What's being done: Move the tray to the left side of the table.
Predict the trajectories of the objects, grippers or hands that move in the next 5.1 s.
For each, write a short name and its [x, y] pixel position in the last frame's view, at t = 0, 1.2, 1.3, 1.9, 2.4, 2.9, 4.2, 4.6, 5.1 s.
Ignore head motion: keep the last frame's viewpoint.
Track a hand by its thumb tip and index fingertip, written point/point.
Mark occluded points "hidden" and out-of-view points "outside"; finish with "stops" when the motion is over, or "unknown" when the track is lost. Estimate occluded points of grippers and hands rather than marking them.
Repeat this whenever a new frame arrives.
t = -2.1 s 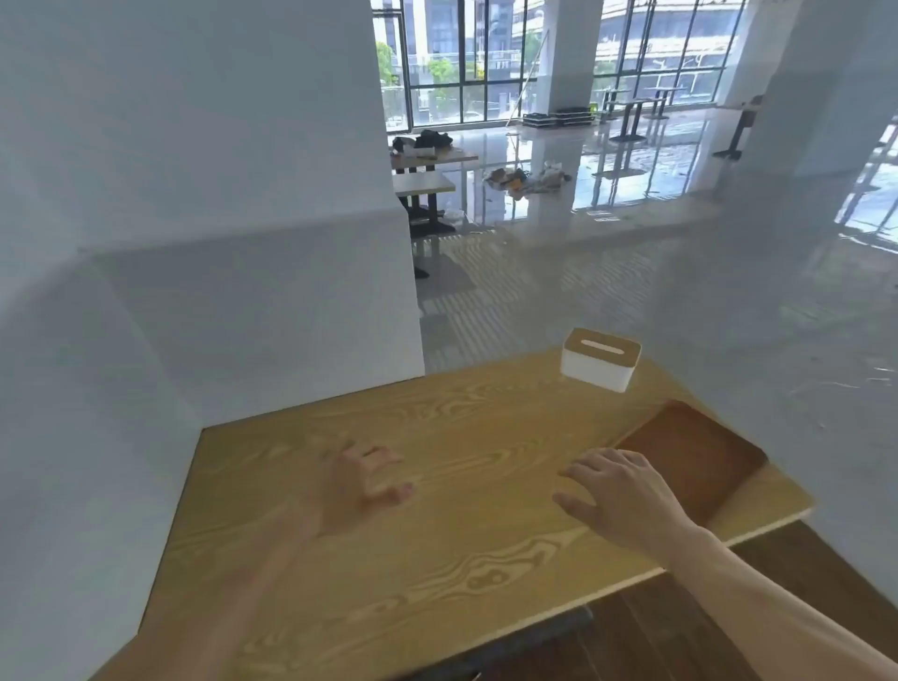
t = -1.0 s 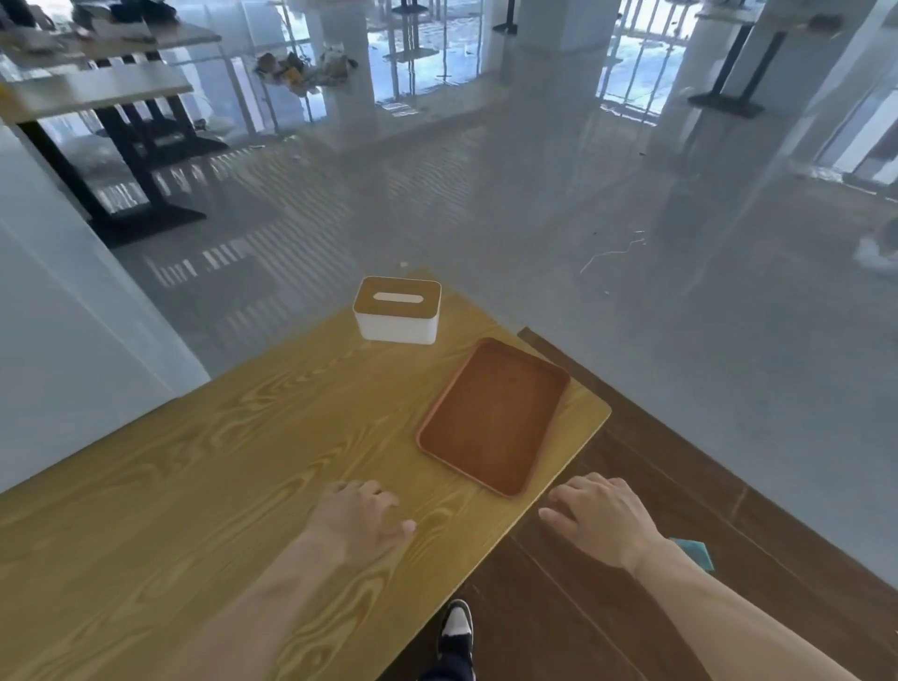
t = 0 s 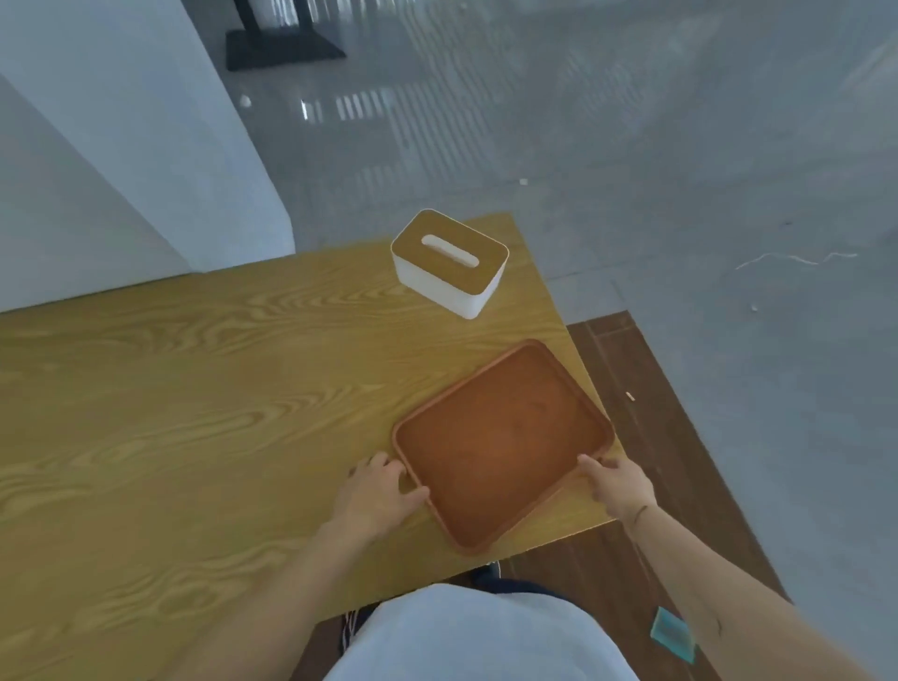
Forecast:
brown wooden tray: [501, 442] [402, 457] [370, 469] [74, 625] [3, 611] [54, 474] [107, 383] [98, 382] [104, 373]
left hand: [427, 484]/[402, 473] [311, 554]/[292, 547] [282, 571]/[259, 567] outside outside outside [20, 406]/[20, 395] [21, 441]/[4, 423] [40, 456]/[6, 416]
right hand: [580, 455]/[591, 475] [486, 447]/[496, 437] [461, 451]/[472, 440] [221, 559]/[240, 532] [156, 556]/[180, 535] [172, 470]/[192, 463] [167, 422]/[189, 445] [177, 430]/[225, 390] [186, 419]/[222, 372]

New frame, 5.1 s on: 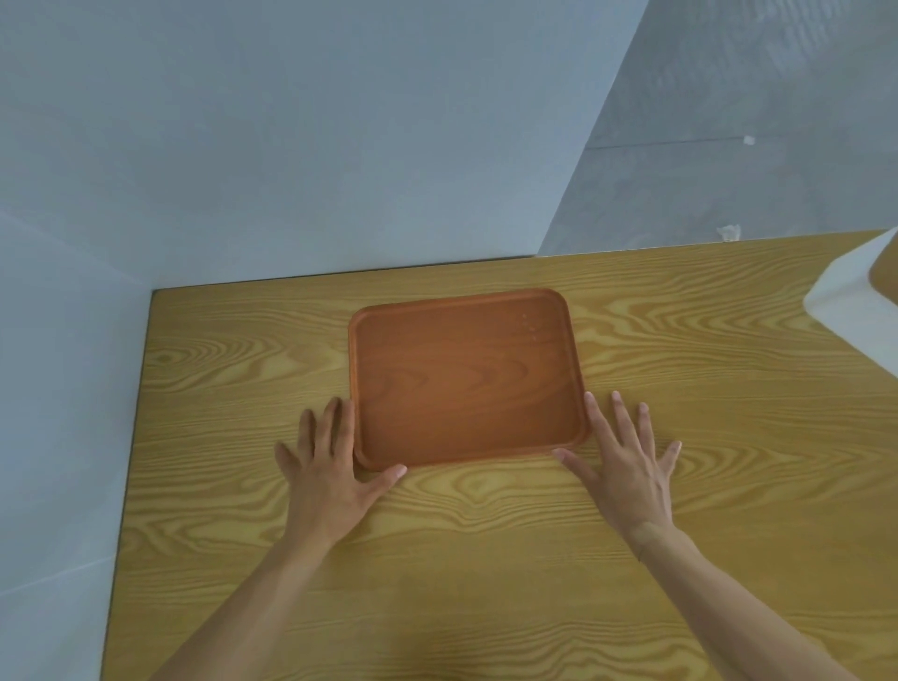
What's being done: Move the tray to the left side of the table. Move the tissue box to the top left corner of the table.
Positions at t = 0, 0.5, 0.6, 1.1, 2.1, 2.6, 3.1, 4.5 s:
brown wooden tray: [467, 378] [462, 339] stops
left hand: [400, 466]/[345, 403] [396, 421]/[341, 363] [396, 417]/[340, 360] [391, 414]/[341, 353] [600, 556]/[588, 500] outside outside/[880, 601] [862, 318]/outside
right hand: [559, 452]/[591, 395] [549, 405]/[582, 354] [547, 403]/[581, 352] [543, 400]/[578, 351] [800, 654]/[797, 614] outside outside outside

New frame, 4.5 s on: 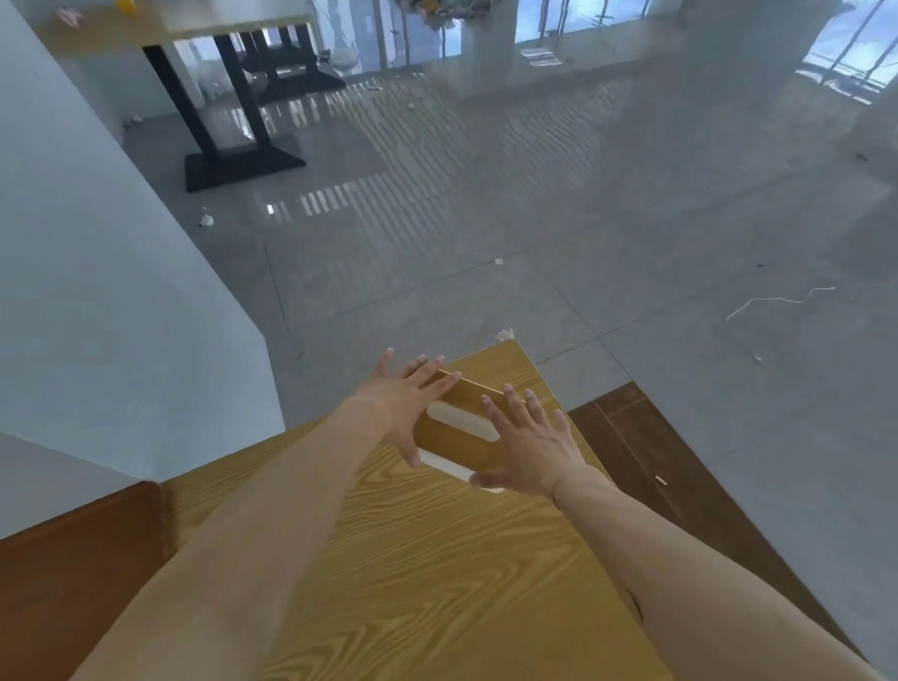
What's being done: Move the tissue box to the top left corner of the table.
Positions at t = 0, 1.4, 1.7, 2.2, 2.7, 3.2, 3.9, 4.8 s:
white tissue box with wooden lid: [462, 428] [322, 598] outside outside outside outside outside outside
left hand: [416, 462]/[455, 366] outside/[243, 587] outside outside unknown
right hand: [471, 477]/[487, 391] outside/[294, 577] outside outside outside outside outside outside

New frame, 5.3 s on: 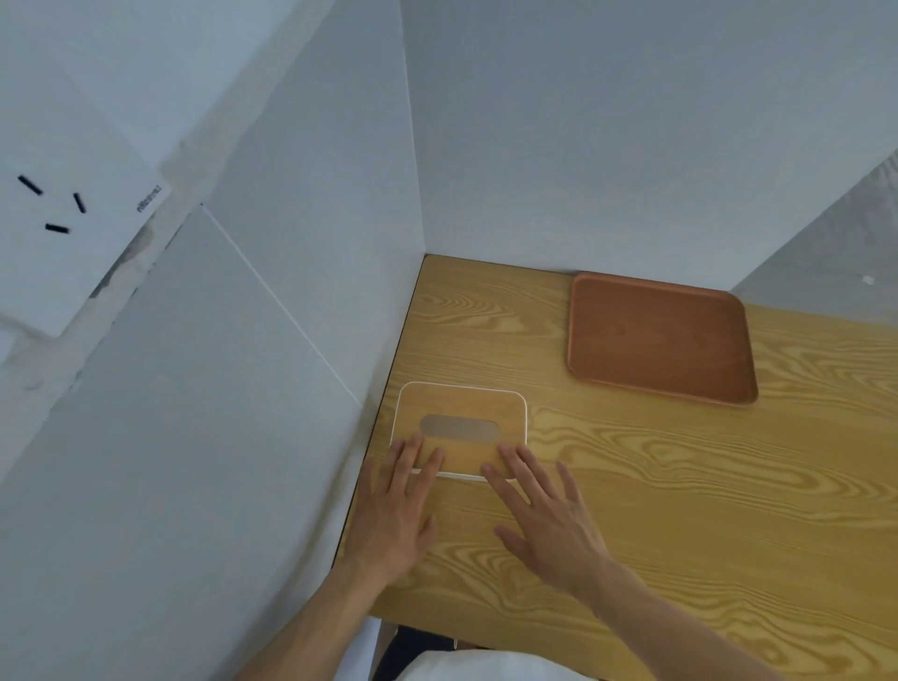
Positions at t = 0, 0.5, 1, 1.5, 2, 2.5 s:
white tissue box with wooden lid: [459, 430] [455, 384] [452, 333] [457, 298] [464, 264] [466, 259]
left hand: [434, 517]/[433, 449] [447, 453]/[434, 393] [442, 396]/[433, 344] [437, 353]/[437, 306] [442, 317]/[444, 274] [448, 311]/[448, 264]
right hand: [496, 526]/[491, 463] [489, 464]/[480, 405] [483, 400]/[470, 349] [484, 361]/[473, 313] [492, 323]/[479, 279] [493, 318]/[480, 272]

